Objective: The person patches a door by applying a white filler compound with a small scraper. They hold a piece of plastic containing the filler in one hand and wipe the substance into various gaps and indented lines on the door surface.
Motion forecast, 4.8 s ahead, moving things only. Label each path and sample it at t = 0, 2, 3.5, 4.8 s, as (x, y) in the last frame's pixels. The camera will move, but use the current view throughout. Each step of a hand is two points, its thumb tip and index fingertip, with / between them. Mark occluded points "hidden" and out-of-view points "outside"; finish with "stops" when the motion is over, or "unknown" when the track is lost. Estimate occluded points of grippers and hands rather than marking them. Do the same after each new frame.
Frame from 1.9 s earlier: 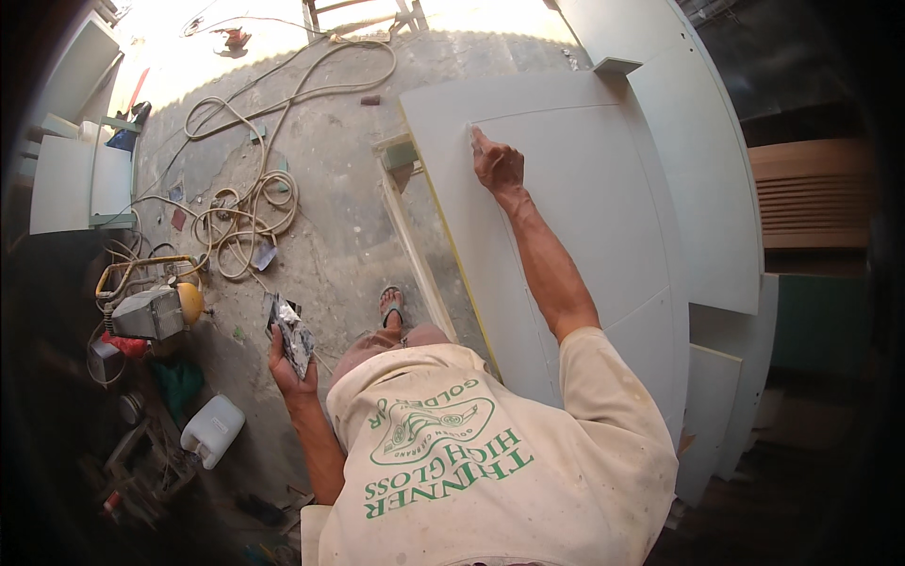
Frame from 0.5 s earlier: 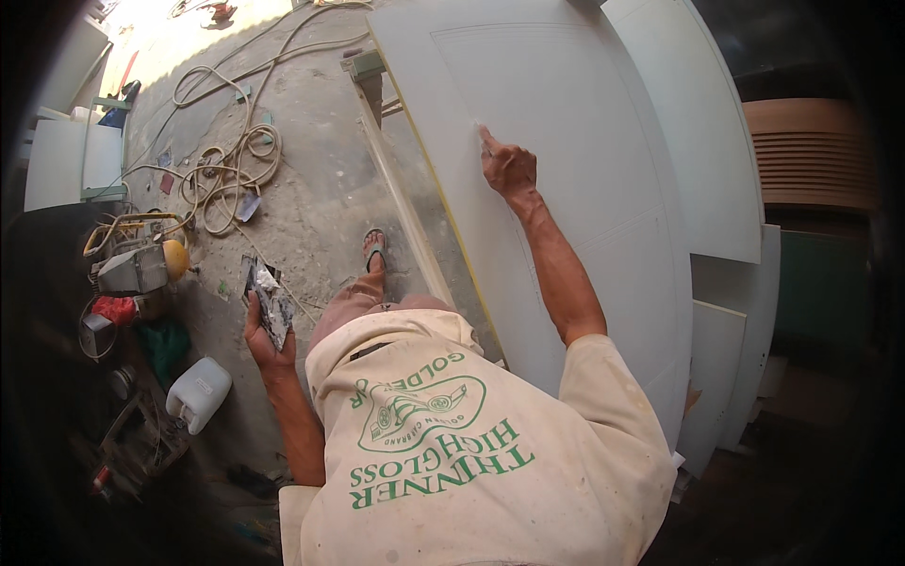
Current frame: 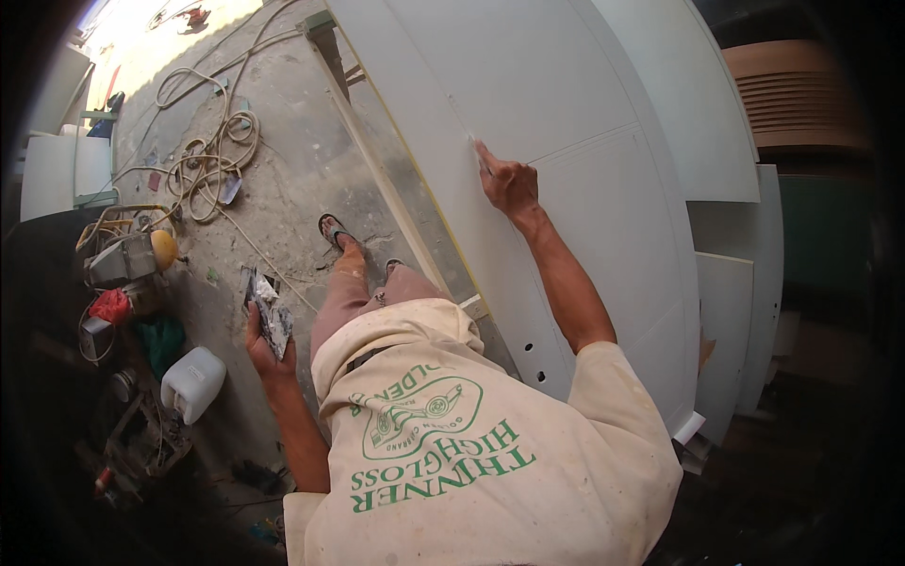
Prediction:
filler-covered flat plate: (271, 314) (372, 424) (415, 428) (412, 434)
small narrow stick scraper: (475, 147) (577, 408) (450, 447) (551, 401)
wide metal scraper blade: (254, 284) (366, 402) (371, 424) (388, 416)
left hand: (249, 306)/(257, 293) (356, 420)/(364, 408) (387, 430)/(401, 442) (396, 430)/(402, 420)
right hand: (488, 165)/(478, 142) (581, 416)/(582, 405) (461, 441)/(452, 432) (547, 397)/(551, 384)

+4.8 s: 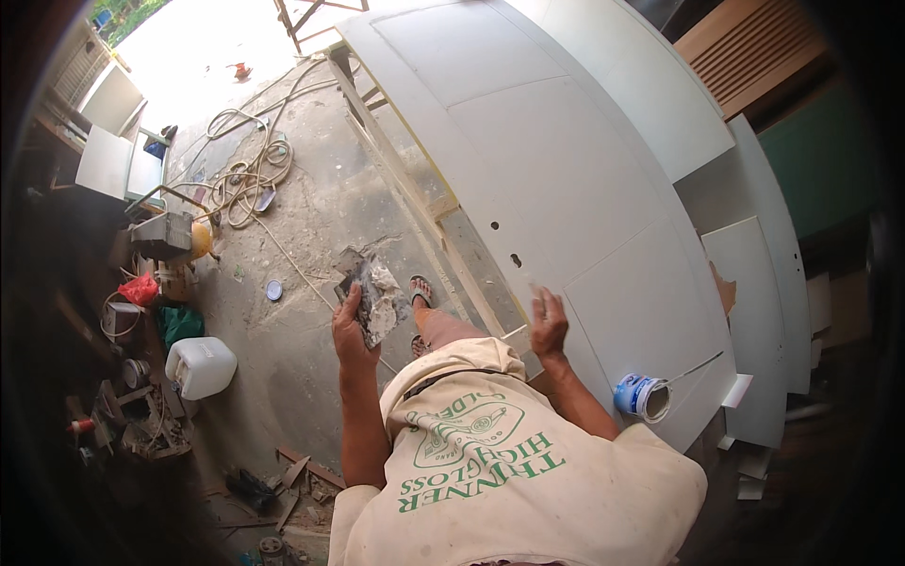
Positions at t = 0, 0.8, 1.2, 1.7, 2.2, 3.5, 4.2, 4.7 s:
filler-covered flat plate: (373, 299) (434, 251) (319, 200) (311, 168) (278, 124) (324, 109) (330, 108) (315, 131)
small narrow stick scraper: (537, 297) (591, 328) (591, 328) (591, 328) (591, 328) (591, 328) (588, 301) (499, 130)
wide metal scraper blade: (349, 265) (451, 214) (484, 178) (445, 121) (404, 69) (343, 103) (348, 102) (332, 123)
left hand: (356, 286)/(364, 279) (421, 228)/(432, 222) (312, 185)/(320, 186) (303, 156)/(311, 156) (272, 115)/(280, 115) (319, 103)/(329, 96) (325, 119)/(336, 100) (307, 119)/(316, 119)
right hand: (535, 302)/(537, 289) (468, 220)/(463, 217) (485, 173)/(491, 183) (446, 117)/(452, 128) (403, 64)/(417, 72) (450, 142)/(463, 145) (588, 316)/(592, 317) (508, 148)/(506, 140)

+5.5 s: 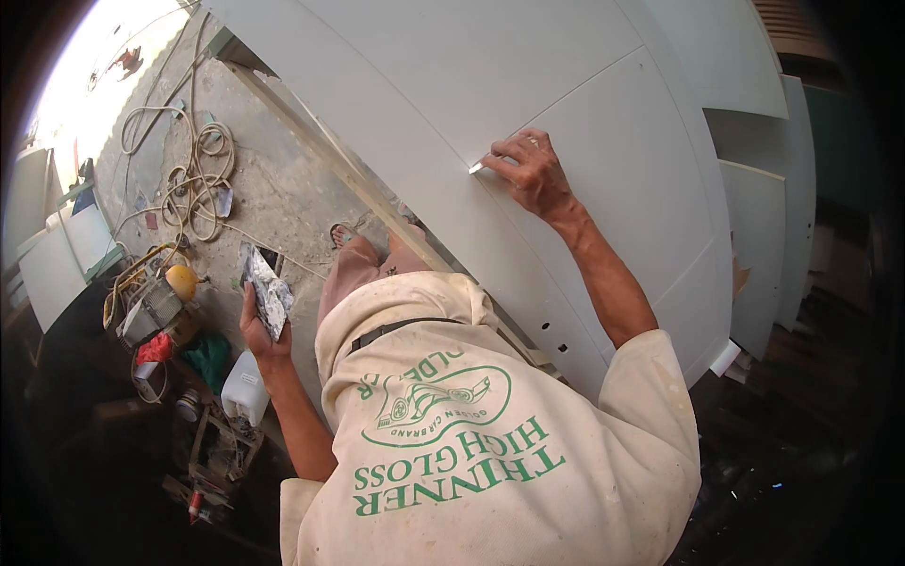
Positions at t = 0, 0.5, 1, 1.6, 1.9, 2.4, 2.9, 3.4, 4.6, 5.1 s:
filler-covered flat plate: (269, 293) (268, 291) (269, 296) (261, 294) (251, 282) (324, 328) (404, 386) (441, 436) (419, 416) (465, 400)
small narrow stick scraper: (478, 167) (479, 164) (506, 143) (611, 217) (645, 300) (611, 374) (610, 349) (595, 330) (616, 374) (662, 368)
wide metal scraper blade: (269, 262) (267, 260) (269, 266) (264, 262) (259, 252) (333, 299) (415, 363) (443, 415) (425, 395) (482, 382)
blue and white can with stirring stick: (648, 405) (648, 405) (648, 405) (648, 405) (648, 405) (648, 405) (648, 405) (648, 405) (648, 405) (680, 364)
left hand: (246, 290)/(254, 271) (247, 288)/(255, 271) (248, 293)/(256, 275) (244, 289)/(251, 278) (237, 278)/(243, 265) (309, 322)/(315, 307) (388, 383)/(397, 370) (427, 432)/(435, 427) (407, 415)/(414, 404) (458, 398)/(467, 387)
right hand: (506, 164)/(490, 162) (509, 160)/(491, 159) (527, 150)/(522, 141) (610, 229)/(612, 226) (637, 307)/(640, 305) (607, 376)/(611, 371) (608, 352)/(609, 346) (604, 322)/(595, 320) (615, 371)/(621, 365) (649, 366)/(664, 362)

